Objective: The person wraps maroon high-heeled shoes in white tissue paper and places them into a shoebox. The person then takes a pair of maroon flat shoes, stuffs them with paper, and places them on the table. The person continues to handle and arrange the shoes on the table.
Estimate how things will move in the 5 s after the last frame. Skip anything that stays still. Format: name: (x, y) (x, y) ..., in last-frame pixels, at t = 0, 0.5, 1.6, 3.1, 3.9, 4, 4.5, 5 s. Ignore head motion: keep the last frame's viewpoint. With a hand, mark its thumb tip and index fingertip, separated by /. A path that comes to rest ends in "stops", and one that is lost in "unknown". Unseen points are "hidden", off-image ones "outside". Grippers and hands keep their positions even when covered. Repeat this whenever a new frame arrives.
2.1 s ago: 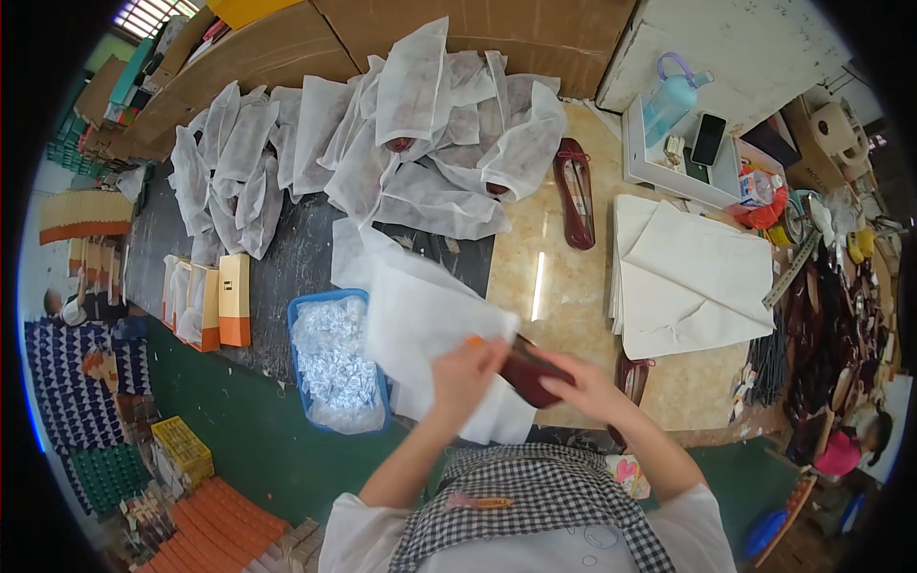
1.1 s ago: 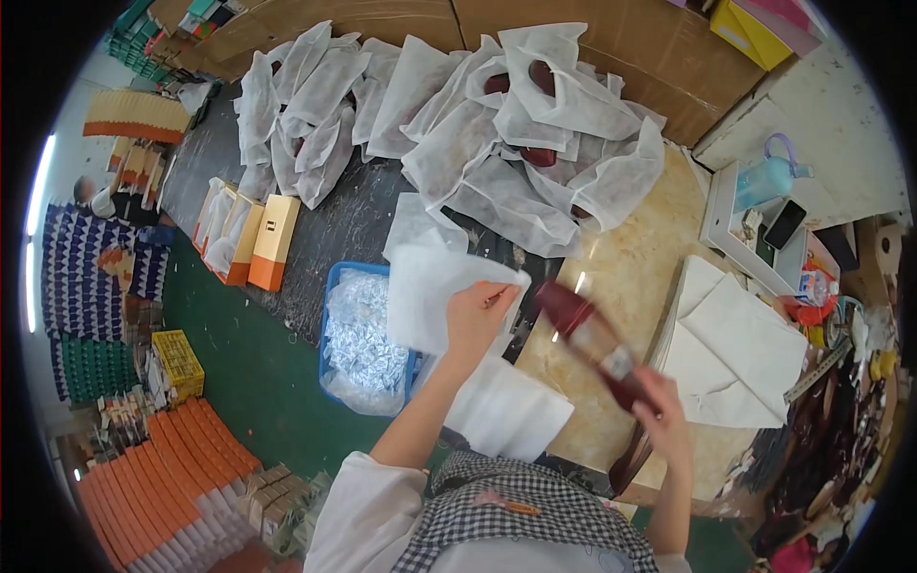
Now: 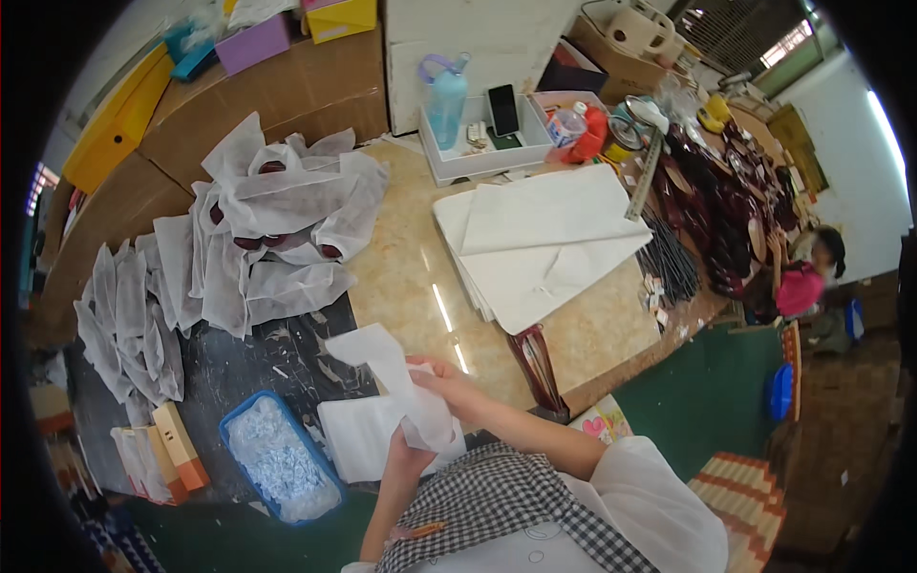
white fabric shoe bag: (401, 380) (475, 435) (516, 448) (756, 400) hidden hidden hidden hidden
left hand: (408, 413)/(427, 401) (445, 427)/(431, 403) (417, 410)/(419, 430) (422, 408)/(416, 388) (670, 313)/(668, 293) (683, 294)/(682, 272) (673, 286)/(669, 267) (703, 325)/(689, 301)
right hand: (415, 370)/(403, 360) (443, 407)/(435, 383) (498, 416)/(503, 399) (766, 459)/(740, 465) (781, 284)/(775, 283) (746, 297)/(746, 286) (718, 310)/(725, 291) (727, 281)/(711, 283)

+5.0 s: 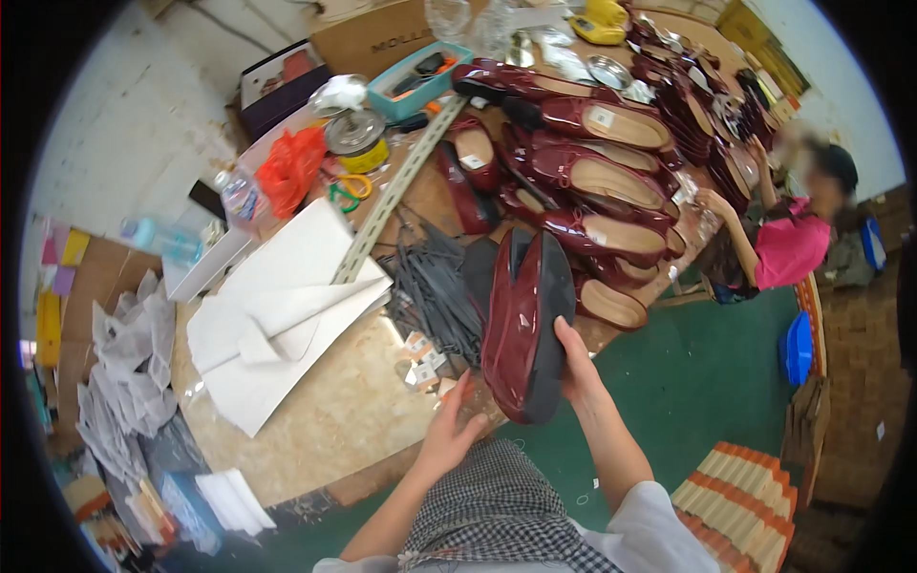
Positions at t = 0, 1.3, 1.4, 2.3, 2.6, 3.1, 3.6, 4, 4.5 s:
maroon flat shoe with bow: (504, 329) (232, 434) (231, 437) (305, 458) (306, 448) (312, 447) stops
maroon flat shoe with bow: (527, 327) hidden hidden (325, 413) stops
maroon flat shoe with bow: (550, 324) (306, 382) (316, 380) (390, 405) (397, 431) (396, 375) (365, 364) (362, 395) (362, 395)
left hand: (485, 417)/(465, 373) (274, 489)/(277, 435) (266, 490)/(279, 438) (319, 474)/(326, 465) (326, 469)/(322, 459) (323, 469)/(320, 460) (328, 485)/(322, 475) (394, 519)/(400, 527) (375, 481)/(381, 489)
right hand: (554, 318)/(534, 320) (314, 396)/(315, 361) (324, 394)/(325, 358) (399, 377)/(393, 384) (384, 414)/(404, 418) (418, 371)/(394, 360) (372, 394)/(374, 387) (511, 442)/(512, 453) (466, 422)/(469, 425)

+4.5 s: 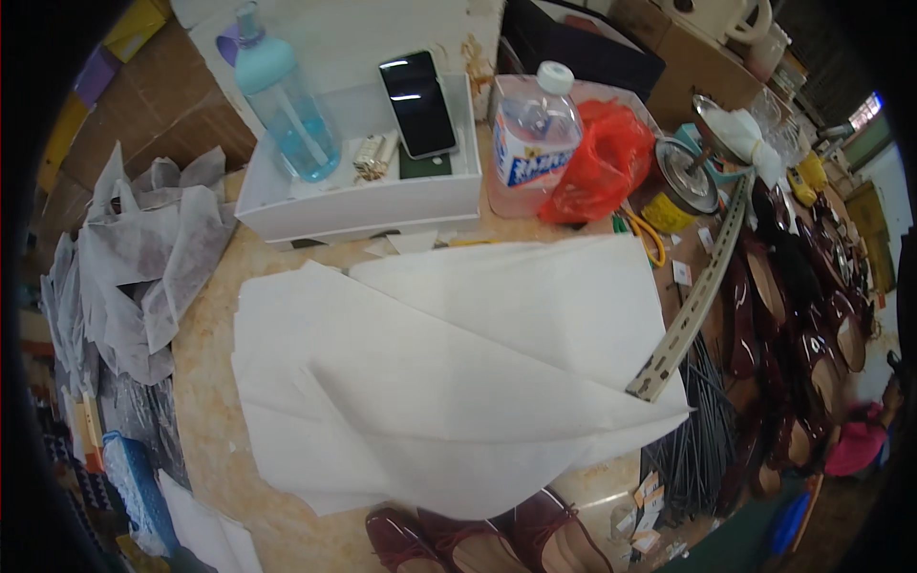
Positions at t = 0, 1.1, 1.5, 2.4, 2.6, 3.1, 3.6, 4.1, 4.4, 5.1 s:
maroon flat shoe with bow: (556, 537) (556, 537) (556, 537) (556, 537) (556, 537) (554, 543) outside stops
white stuffing paper sheet: hidden hidden hidden outside outside (547, 536) (559, 536) stops
white stuffing paper sheet: hidden (436, 394) (436, 394) (436, 394) (436, 394) (436, 394) (435, 389) (422, 332) (389, 306) (446, 333)
left hand: (410, 561)/(410, 569) outside outside outside outside/(556, 558) outside (491, 481)/(469, 448) (386, 358)/(331, 298) (377, 339)/(345, 289) (450, 411)/(427, 347)
right hand: (562, 539)/(558, 539) outside/(586, 570) outside outside/(572, 553) outside/(592, 572) (549, 544)/(552, 517) (586, 546)/(593, 522) (595, 552)/(600, 536) (597, 552)/(600, 537) (594, 557)/(595, 543)

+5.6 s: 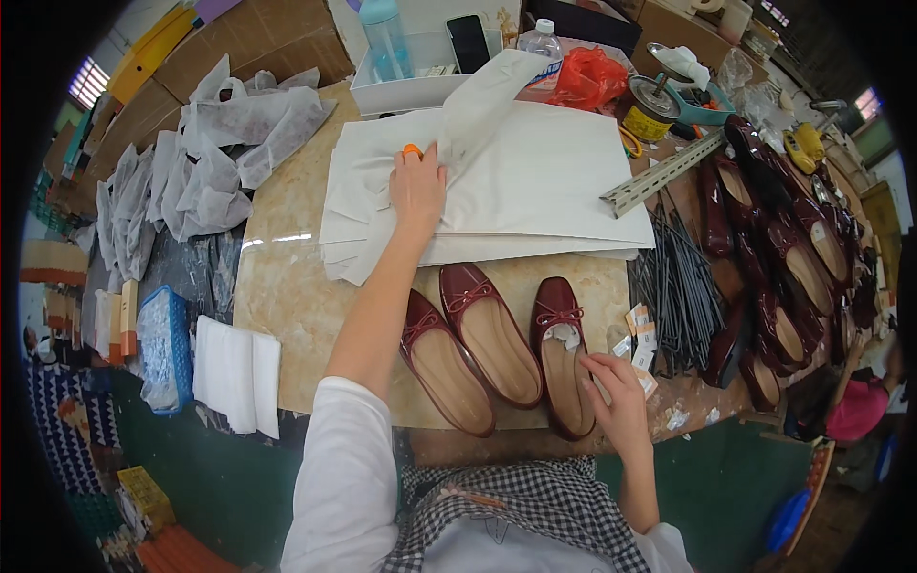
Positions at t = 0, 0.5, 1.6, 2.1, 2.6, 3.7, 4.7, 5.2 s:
maroon flat shoe with bow: (446, 368) (446, 368) (446, 368) (446, 368) (446, 368) (446, 368) (440, 317) (435, 348)
white stuffing paper sheet: (456, 136) (526, 419) (484, 333) stops
white stuffing paper sheet: hidden (481, 185) (481, 185) (473, 173) (500, 426) (419, 335) (440, 281) hidden
thin black plastic shoe stick: hidden hidden hidden hidden hidden hidden (473, 322) (453, 354)
left hand: (444, 170)/(429, 148) (529, 403)/(522, 377) (535, 436)/(518, 423) (472, 177)/(463, 158) (483, 388)/(484, 366) (454, 413)/(444, 391) (416, 355)/(429, 319) (403, 367)/(427, 357)
right hand: (587, 387)/(591, 354) (534, 369)/(514, 356) (491, 312)/(498, 273) (561, 369)/(565, 335) (512, 380)/(504, 347) (508, 312)/(510, 292) (502, 392)/(493, 364) (514, 381)/(513, 356)

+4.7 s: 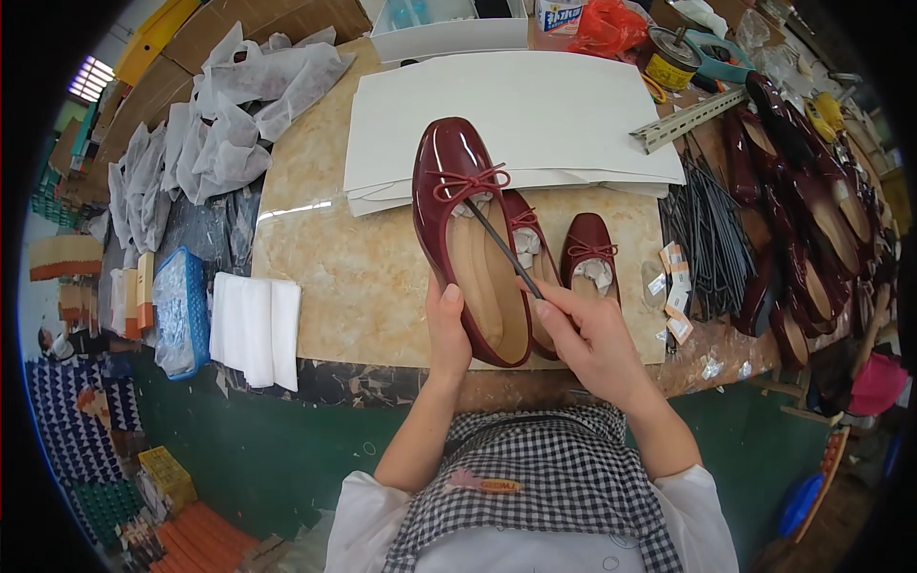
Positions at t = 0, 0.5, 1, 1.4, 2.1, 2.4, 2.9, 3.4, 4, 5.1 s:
maroon flat shoe with bow: (470, 241) (462, 286) (386, 292) (386, 292) (386, 292) (386, 292) (386, 292) (386, 292) (404, 255) (247, 218)
maroon flat shoe with bow: (530, 265) (530, 265) (508, 290) (481, 244) (483, 276) (432, 290) (432, 290) (432, 290) (432, 265) (260, 211)
maroon flat shoe with bow: (590, 272) (590, 272) (590, 272) (590, 272) (590, 272) (590, 272) (537, 272) (517, 277) (468, 323) hidden
white stuffing paper sheet: (592, 274) (592, 274) (592, 274) (592, 274) (592, 274) (592, 274) (531, 242) (517, 241) hidden hidden
white stuffing paper sheet: (526, 246) (526, 246) (488, 265) (473, 218) (484, 242) (442, 265) (442, 265) (442, 265) (427, 265) hidden
thin black plastic shoe stick: (504, 249) (483, 289) (381, 299) (381, 299) (381, 299) (381, 299) (381, 299) (381, 299) hidden hidden
thin black plastic shoe stick: hidden hidden (723, 250) (530, 265) (490, 278) (423, 297) (423, 297) (423, 297) (414, 274) hidden
thin black plastic shoe stick: hidden hidden hidden hidden hidden (711, 240) (599, 249) (547, 268) (432, 330) hidden
left hand: (445, 281)/(457, 247) (429, 306)/(454, 297) (469, 301)/(460, 267) (466, 275)/(479, 259) (464, 303)/(478, 286) (539, 311)/(513, 266) (517, 299)/(536, 296) (500, 306)/(511, 279) (400, 331)/(396, 306) (741, 279)/(729, 273)
right hand: (541, 313)/(530, 284) (550, 309)/(547, 283) (724, 256)/(728, 260) (569, 320)/(563, 282) (513, 322)/(512, 291) (710, 246)/(718, 252) (623, 315)/(624, 291) (555, 313)/(559, 284) (619, 327)/(610, 302) (810, 248)/(817, 236)

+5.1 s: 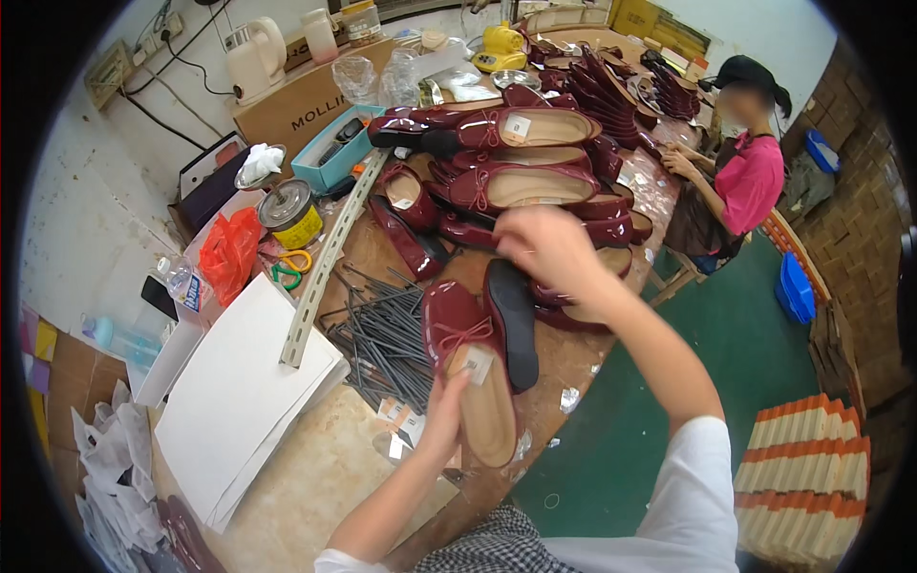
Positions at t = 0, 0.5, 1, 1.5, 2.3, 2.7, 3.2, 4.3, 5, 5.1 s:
maroon flat shoe with tag: (470, 370) (296, 524) (290, 541) stops
maroon flat shoe with tag: (521, 186) (401, 223) (303, 518) (303, 518) (303, 518) (303, 518) (303, 518) (315, 504) (310, 516) (310, 516)
maroon flat shoe with tag: (516, 130) (408, 141) (357, 470) (311, 459) (346, 478) (339, 477) (299, 513) stops
white stuffing paper sheet: (244, 401) (244, 401) (244, 401) (343, 508) (355, 466) (352, 461) (324, 480) stops
white stuffing paper sheet: hidden hidden hidden (248, 404) (248, 404) (248, 404) (226, 414) (317, 494) (295, 500) (295, 500)
white stuffing paper sheet: hidden hidden hidden hidden hidden hidden hidden (234, 420) (224, 417) (216, 434)
left hand: (460, 370)/(463, 358) (280, 531)/(300, 511) (217, 443)/(180, 422) (333, 532)/(326, 523) (441, 524)/(404, 498) (392, 512)/(365, 483) (238, 422)/(225, 409) (411, 545)/(376, 521) (230, 413)/(216, 396) (244, 427)/(237, 421)
right hand: (514, 249)/(509, 230) (426, 189)/(423, 165) (342, 489)/(339, 461) (353, 485)/(353, 460) (370, 470)/(348, 459) (356, 451)/(341, 420) (367, 482)/(351, 451) (325, 495)/(308, 482) (345, 511)/(321, 489) (338, 507)/(323, 477)

